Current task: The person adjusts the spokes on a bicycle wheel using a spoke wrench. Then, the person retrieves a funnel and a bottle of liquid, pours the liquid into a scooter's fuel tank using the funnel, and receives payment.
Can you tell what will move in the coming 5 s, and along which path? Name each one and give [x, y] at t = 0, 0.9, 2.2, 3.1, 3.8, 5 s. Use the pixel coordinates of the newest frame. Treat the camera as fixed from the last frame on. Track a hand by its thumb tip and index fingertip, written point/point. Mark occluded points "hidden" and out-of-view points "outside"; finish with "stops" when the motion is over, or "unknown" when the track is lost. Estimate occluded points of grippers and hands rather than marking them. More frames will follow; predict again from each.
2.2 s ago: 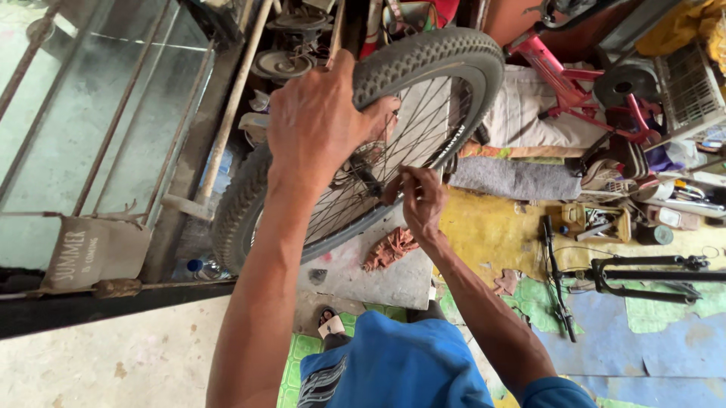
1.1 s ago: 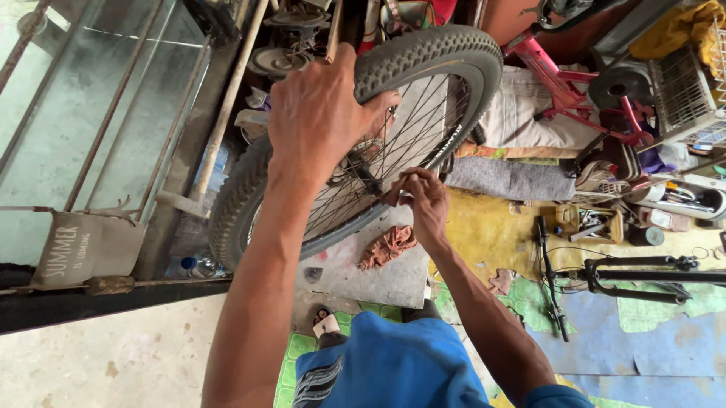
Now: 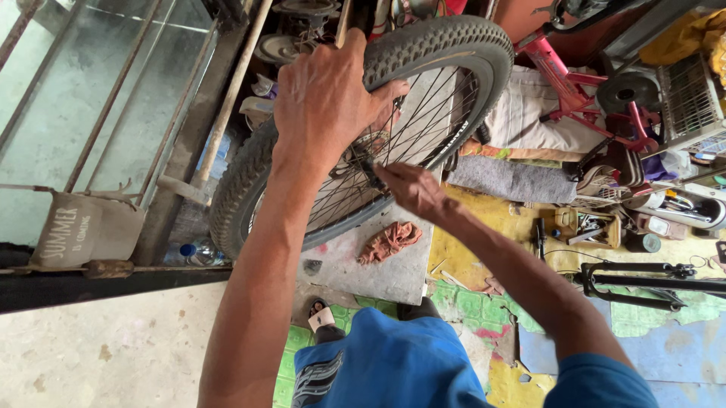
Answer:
bicycle wheel with knobby tire: [362, 143] [361, 140] [352, 139] [348, 139] [327, 135] [249, 120]
left hand: [404, 89]/[352, 64] [400, 89]/[349, 57] [386, 82]/[341, 46] [380, 82]/[333, 57] [323, 59]/[273, 34] [184, 71]/[153, 54]
right hand: [393, 166]/[389, 155] [397, 165]/[378, 153] [396, 149]/[372, 143] [396, 140]/[365, 139] [379, 170]/[366, 152] [381, 210]/[385, 199]

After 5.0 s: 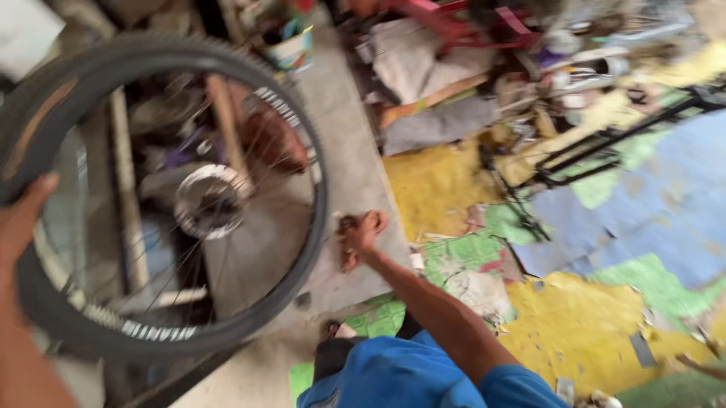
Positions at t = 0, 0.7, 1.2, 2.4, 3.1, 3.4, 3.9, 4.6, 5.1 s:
orange rag: [356, 238] [356, 242] [338, 254] [334, 259] hidden hidden hidden hidden hidden
left hand: [68, 188]/[25, 186] [114, 185]/[16, 169] [324, 218]/[334, 209] [313, 235]/[331, 248] [476, 248]/[463, 230] [566, 261]/[558, 246] outside outside outside
right hand: [341, 214]/[339, 202] [351, 238]/[353, 214] [328, 250]/[326, 239] [351, 276]/[339, 278] [523, 272]/[509, 271] [635, 297]/[621, 292] outside outside outside

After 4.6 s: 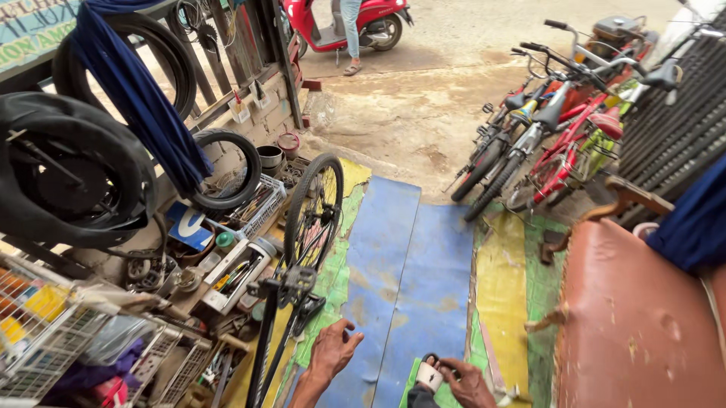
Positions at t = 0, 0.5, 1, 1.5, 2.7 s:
left hand: [363, 334]/[352, 328] [416, 222]/[400, 220] [398, 147]/[388, 156] [446, 2]/outside outside
right hand: [439, 363]/[438, 356] [439, 211]/[436, 207] [411, 139]/[408, 136] [404, 79]/[401, 78] [356, 1]/[353, 3]

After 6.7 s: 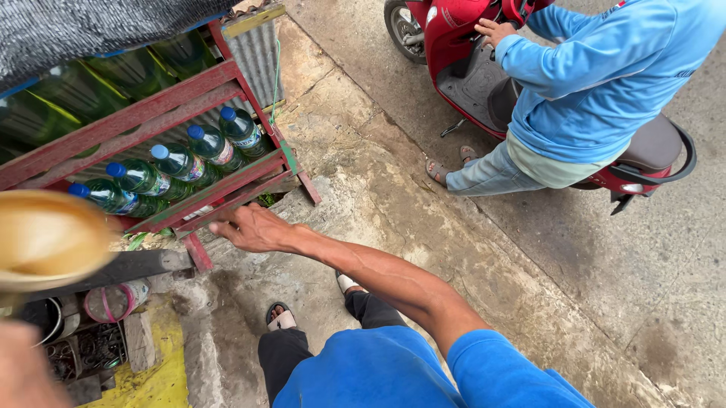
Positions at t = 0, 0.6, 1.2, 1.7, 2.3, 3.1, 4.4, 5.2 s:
yellow funnel: [45, 240] [235, 208] [245, 222] [263, 226] [227, 249] [220, 239] [215, 236] [227, 200]
left hand: [28, 267]/[14, 264] [168, 216]/[165, 217] [230, 223]/[222, 231] [242, 232]/[260, 255] [213, 252]/[240, 273] [207, 249]/[235, 267] [202, 247]/[226, 269] [212, 209]/[237, 233]
right hand: [216, 225]/[219, 224] [272, 170]/[262, 194] [261, 195]/[279, 207] [272, 197]/[289, 207] [257, 179]/[263, 192] [254, 155]/[261, 154] [230, 121]/[241, 109] [188, 53]/[206, 21]

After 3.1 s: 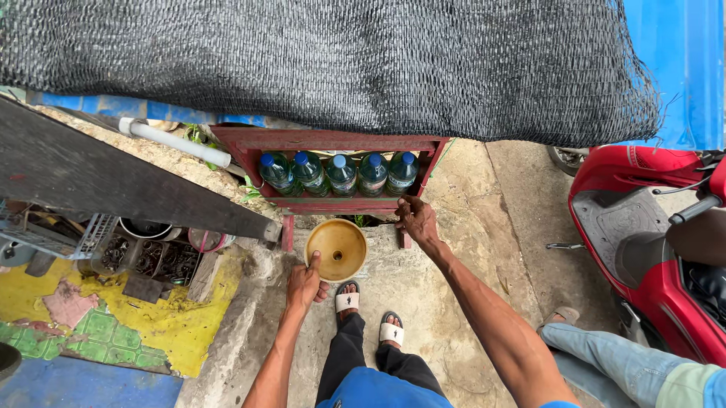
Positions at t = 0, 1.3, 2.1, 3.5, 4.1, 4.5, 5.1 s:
yellow funnel: [336, 250] [331, 245] [363, 222] [353, 203] [356, 199] [351, 196] [352, 194]
green glass bottle with pale stopper: hidden hidden hidden [425, 160] [408, 147] [410, 141] hidden
left hand: [317, 249]/[327, 275] [312, 244]/[317, 271] [342, 221]/[345, 249] [334, 209]/[345, 227] [339, 205]/[350, 225] [333, 202]/[346, 222] [334, 202]/[346, 221]
right hand: [399, 195]/[400, 193] [394, 157]/[406, 150] [407, 99]/[436, 83] [399, 178]/[436, 133] [398, 157]/[412, 120] [398, 146]/[411, 121] [409, 135]/[412, 139]

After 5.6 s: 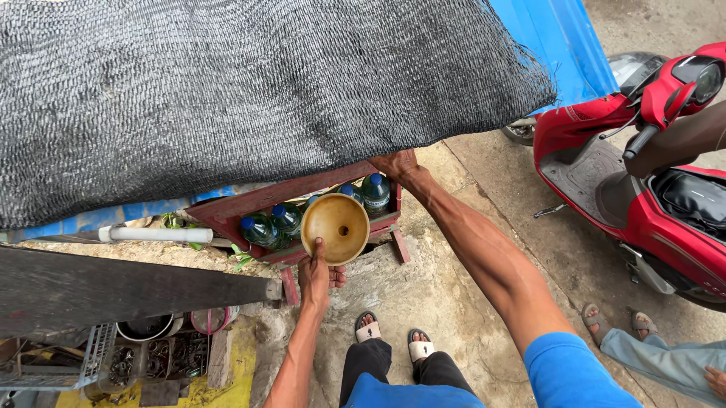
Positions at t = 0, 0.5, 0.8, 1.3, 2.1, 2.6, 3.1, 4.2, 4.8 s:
yellow funnel: [335, 229] [331, 231] [333, 229] [339, 226] [391, 209] [565, 247] [633, 255] [712, 253] [715, 255]
plastic fuel bottle with blue cap: [377, 194] [377, 194] [377, 194] [373, 191] [485, 236] outside outside outside outside
left hand: [320, 240]/[337, 254] [315, 242]/[334, 258] [317, 240]/[337, 256] [321, 236]/[342, 258] [386, 221]/[402, 232] [539, 267]/[548, 268] [607, 286]/[611, 294] [690, 244]/[673, 250] [699, 247]/[684, 253]
right hand: [368, 147]/[365, 133] [364, 133]/[364, 129] [369, 130]/[370, 131] [366, 187]/[375, 165] [473, 241]/[482, 234] [705, 313]/[717, 301] [706, 321]/outside [693, 277]/outside [723, 279]/outside

